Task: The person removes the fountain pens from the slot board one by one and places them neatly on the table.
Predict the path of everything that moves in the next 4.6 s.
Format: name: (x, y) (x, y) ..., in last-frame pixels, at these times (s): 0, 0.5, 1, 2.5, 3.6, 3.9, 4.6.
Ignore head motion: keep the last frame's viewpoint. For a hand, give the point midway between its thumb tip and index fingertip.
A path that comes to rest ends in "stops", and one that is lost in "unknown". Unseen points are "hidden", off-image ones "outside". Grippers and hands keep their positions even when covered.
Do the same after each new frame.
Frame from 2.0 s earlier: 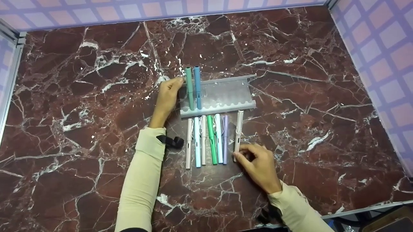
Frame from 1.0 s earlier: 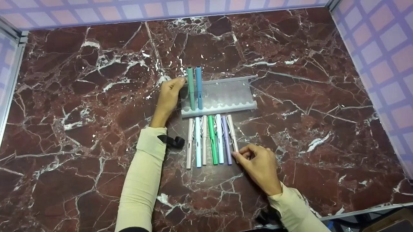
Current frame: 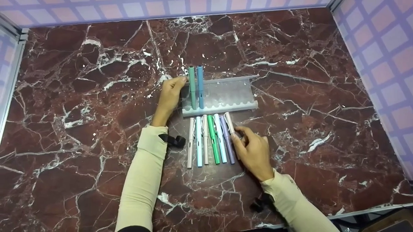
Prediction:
blue fountain pen: (201, 87) (201, 87) (201, 87) (261, 78) (278, 90) (279, 99) (277, 120)
right hand: (232, 128) (216, 98) (195, 96) (250, 83) (267, 91) (269, 101) (267, 122)

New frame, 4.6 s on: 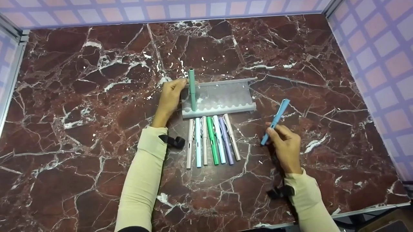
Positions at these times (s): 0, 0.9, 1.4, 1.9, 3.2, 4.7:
blue fountain pen: (275, 122) (249, 128) (239, 130) (237, 132) (237, 135) (237, 136)
right hand: (265, 123) (245, 130) (237, 131) (235, 135) (234, 131) (221, 112)

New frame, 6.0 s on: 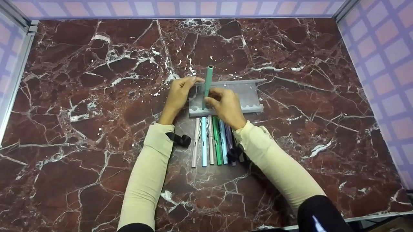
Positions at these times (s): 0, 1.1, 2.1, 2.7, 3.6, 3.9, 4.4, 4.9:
sage green fountain pen: (208, 86) (249, 85) (276, 84) (277, 97) (281, 115) (275, 115) (257, 121) (254, 130)
right hand: (202, 95) (241, 90) (267, 90) (269, 102) (272, 119) (266, 121) (251, 127) (250, 136)

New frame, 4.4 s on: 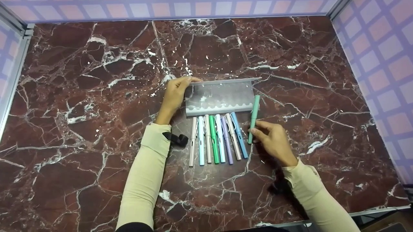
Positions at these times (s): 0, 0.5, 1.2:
sage green fountain pen: (254, 119) (250, 129) (248, 134)
right hand: (248, 125) (247, 134) (246, 138)

